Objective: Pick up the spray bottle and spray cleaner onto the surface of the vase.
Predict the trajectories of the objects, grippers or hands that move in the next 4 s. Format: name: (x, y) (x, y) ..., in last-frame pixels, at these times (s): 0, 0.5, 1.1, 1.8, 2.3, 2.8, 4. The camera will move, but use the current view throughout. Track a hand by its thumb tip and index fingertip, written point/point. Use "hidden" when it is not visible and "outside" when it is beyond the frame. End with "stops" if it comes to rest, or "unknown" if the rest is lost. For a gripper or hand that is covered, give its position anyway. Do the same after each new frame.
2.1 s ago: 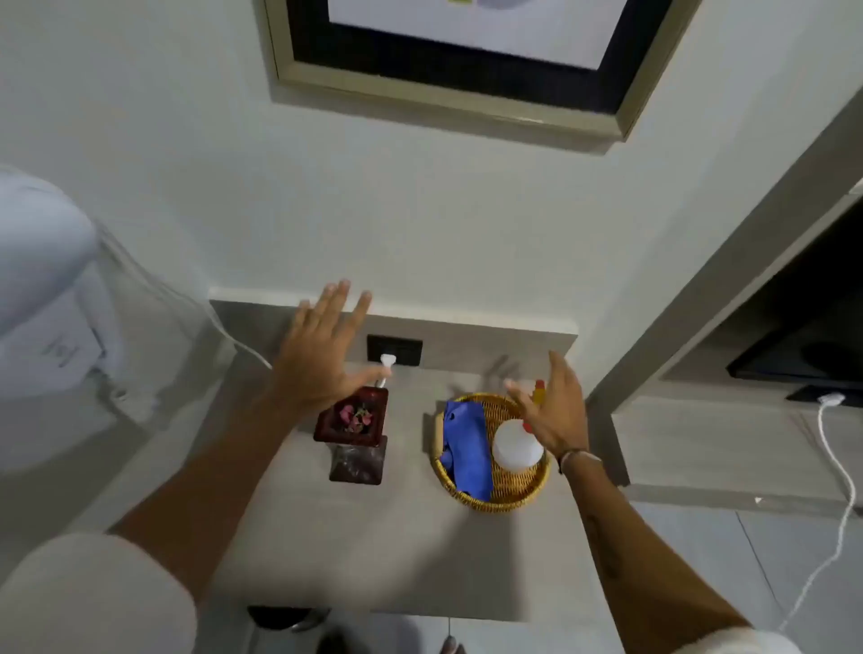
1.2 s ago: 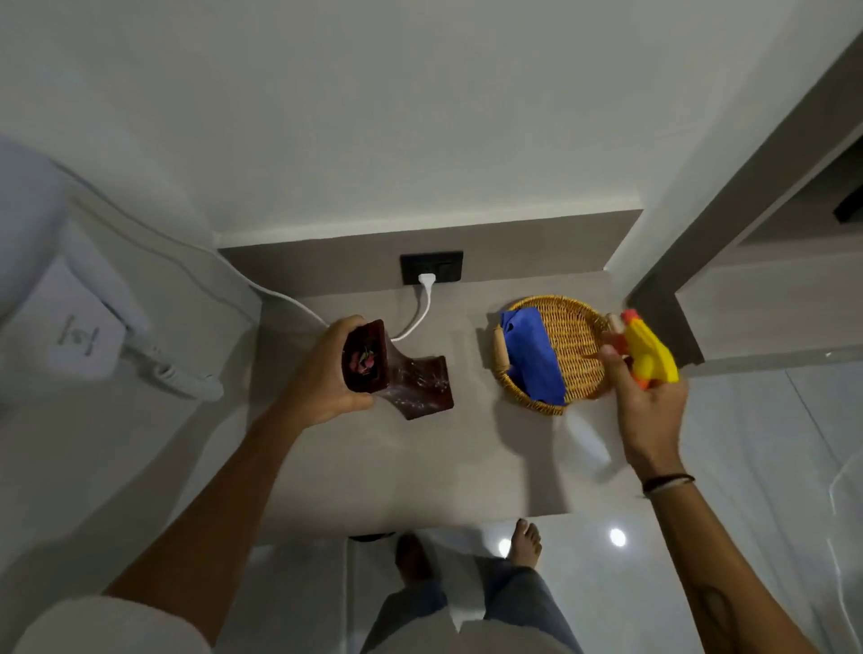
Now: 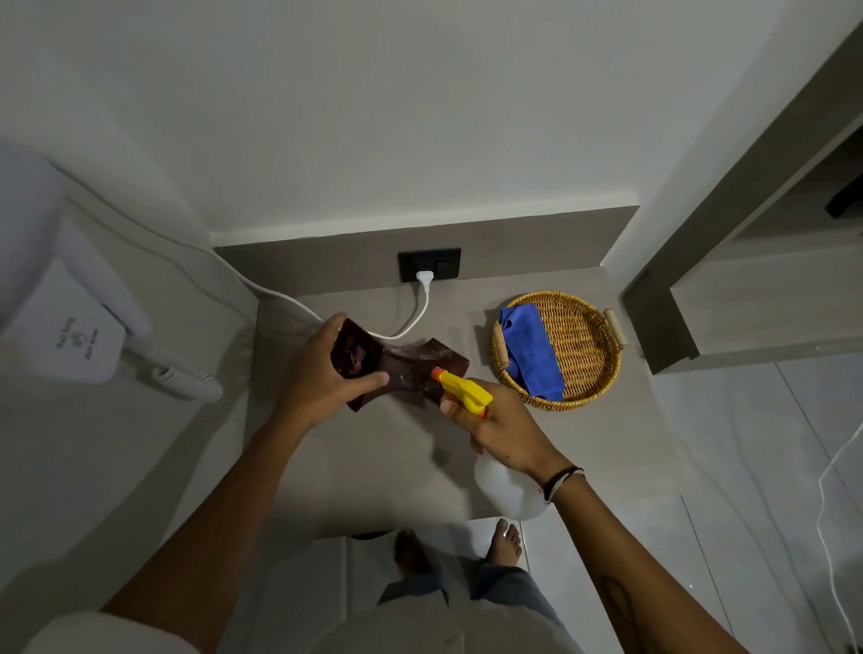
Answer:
dark red vase: (401, 369) (394, 378) (406, 379) (400, 386) (408, 378) (399, 396) (407, 397)
white spray bottle with yellow trigger head: (495, 454) (484, 451) (503, 455) (488, 456) (502, 462) (494, 465) (589, 323)
left hand: (388, 379)/(354, 320) (378, 354)/(368, 350) (388, 406)/(370, 356) (379, 360)/(359, 370) (388, 407)/(376, 372) (376, 377)/(351, 371) (391, 385)/(365, 350)
right hand: (445, 400)/(448, 401) (428, 397)/(417, 377) (447, 400)/(436, 382) (434, 404)/(439, 408) (449, 409)/(455, 413) (435, 422)/(429, 402) (579, 299)/(593, 277)

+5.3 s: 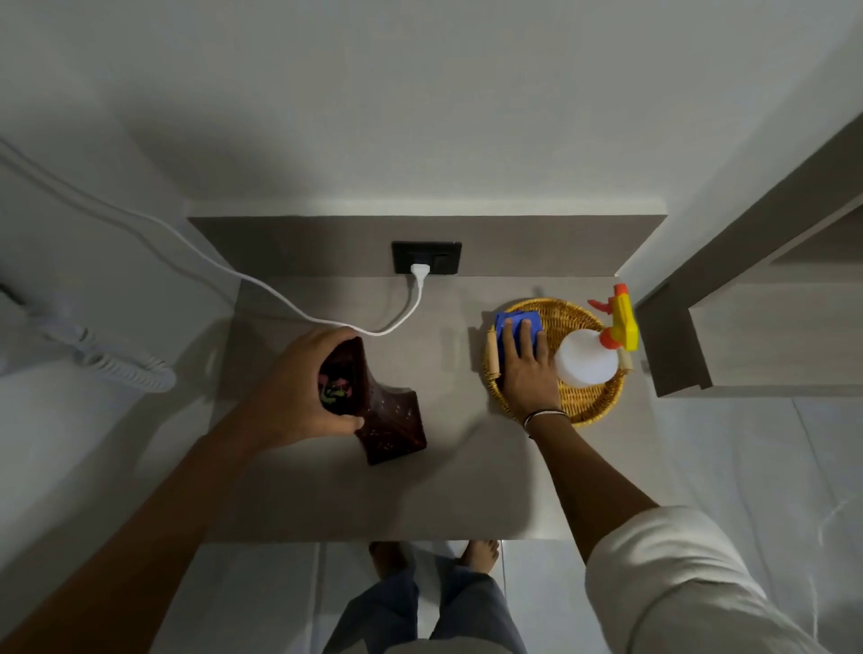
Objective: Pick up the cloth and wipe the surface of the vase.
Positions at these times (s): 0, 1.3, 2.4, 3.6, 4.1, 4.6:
dark red vase: (375, 405) (366, 408) (343, 412) (352, 414) (344, 415) (344, 414)
blue cloth: (518, 334) (353, 401) (360, 398) (451, 421) (402, 403) (398, 398)
left hand: (362, 425)/(360, 338) (323, 452)/(324, 369) (317, 455)/(319, 370) (317, 465)/(319, 382) stops
right hand: (507, 363)/(513, 322) (386, 463)/(364, 392) (383, 465)/(368, 402) (463, 427)/(452, 385) (415, 462)/(410, 405) (411, 453)/(405, 396)

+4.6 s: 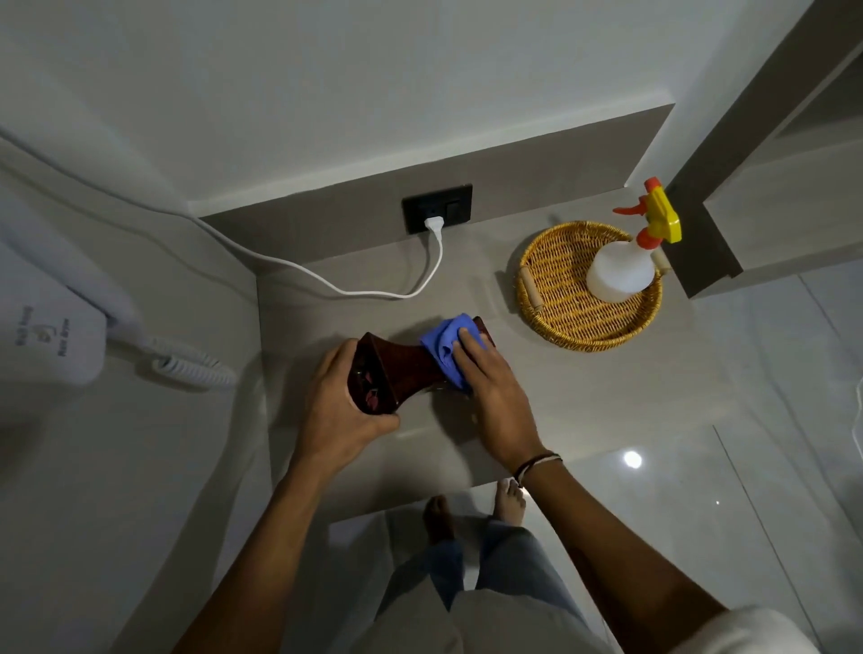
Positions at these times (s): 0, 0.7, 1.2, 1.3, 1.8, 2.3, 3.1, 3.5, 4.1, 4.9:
dark red vase: (411, 368) (424, 358) (423, 361) (421, 362) (435, 365) (432, 365) (414, 367) (422, 360) (429, 356) (435, 357)
blue cloth: (452, 348) (509, 373) (501, 361) (499, 360) (406, 360) (377, 362) (460, 340) (506, 385) (514, 357) (467, 331)
left hand: (397, 424)/(377, 344) (397, 398)/(382, 344) (415, 423)/(366, 323) (410, 425)/(370, 330) (399, 425)/(372, 357) (398, 421)/(366, 364) (399, 423)/(361, 349) (397, 381)/(378, 342) (417, 414)/(371, 325) (428, 405)/(397, 335)
right hand: (479, 396)/(461, 341) (527, 370)/(513, 336) (509, 346)/(488, 330) (511, 345)/(488, 327) (445, 414)/(417, 360) (407, 423)/(382, 367) (485, 396)/(457, 345) (519, 372)/(501, 335) (528, 346)/(512, 314) (479, 382)/(471, 329)

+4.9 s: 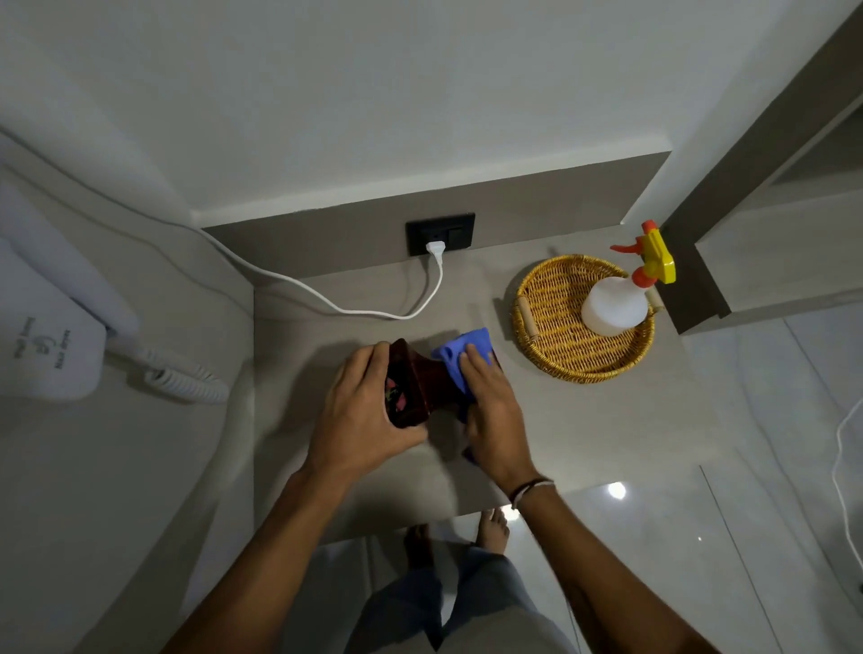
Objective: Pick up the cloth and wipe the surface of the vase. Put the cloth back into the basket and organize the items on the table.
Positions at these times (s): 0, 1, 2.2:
blue cloth: (464, 357) (505, 360) (585, 320)
left hand: (422, 431)/(394, 357) (422, 425)/(395, 338) (477, 338)/(415, 282)
right hand: (472, 409)/(468, 356) (523, 407)/(512, 355) (498, 321)/(505, 275)

